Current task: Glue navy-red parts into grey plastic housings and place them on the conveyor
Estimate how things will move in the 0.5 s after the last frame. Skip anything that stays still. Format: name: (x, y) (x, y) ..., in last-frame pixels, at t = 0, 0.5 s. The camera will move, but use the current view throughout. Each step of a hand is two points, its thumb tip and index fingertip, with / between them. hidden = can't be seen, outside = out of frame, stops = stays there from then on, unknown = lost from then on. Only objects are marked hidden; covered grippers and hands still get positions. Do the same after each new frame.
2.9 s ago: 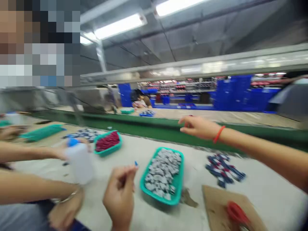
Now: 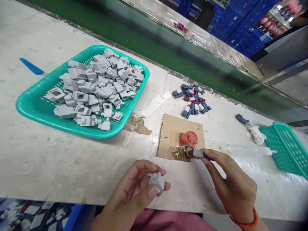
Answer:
navy-red plastic part: (200, 154) (214, 157)
grey plastic housing: (156, 183) (170, 178)
left hand: (161, 181)/(155, 173) (176, 182)/(169, 170)
right hand: (206, 161)/(203, 154) (218, 164)/(220, 154)

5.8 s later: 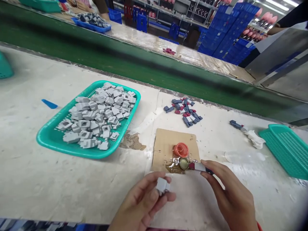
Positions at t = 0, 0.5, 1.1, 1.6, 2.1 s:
navy-red plastic part: (200, 167) (191, 163) (194, 164) (192, 164) (199, 164)
right hand: (206, 174)/(203, 165) (195, 169)/(194, 161) (199, 171)/(198, 162) (196, 169)/(195, 162) (204, 173)/(205, 163)

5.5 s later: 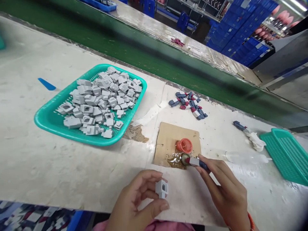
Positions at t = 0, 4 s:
grey plastic housing: (118, 124) (159, 186)
left hand: (169, 198)/(162, 179) (163, 191)/(161, 174)

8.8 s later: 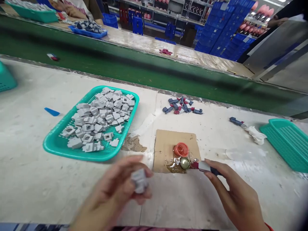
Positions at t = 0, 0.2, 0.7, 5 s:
navy-red plastic part: (205, 167) (200, 167) (194, 164) hidden
grey plastic housing: (140, 180) (162, 182) (162, 185) hidden
left hand: (143, 176)/(147, 167) (166, 180)/(166, 173) (164, 184)/(162, 179) unknown
right hand: (210, 174)/(207, 164) (204, 174)/(201, 163) (197, 171)/(195, 162) (198, 169)/(194, 162)

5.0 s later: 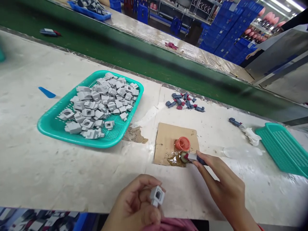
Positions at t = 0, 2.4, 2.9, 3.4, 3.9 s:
navy-red plastic part: (50, 32) (50, 32) (50, 32) (109, 19) (285, 105)
grey plastic housing: (109, 125) (109, 125) (109, 125) (111, 123) (114, 113)
right hand: (199, 163)/(196, 156) (148, 180)/(141, 149) (118, 65)/(119, 61) (118, 47)/(122, 46) (265, 111)/(270, 94)

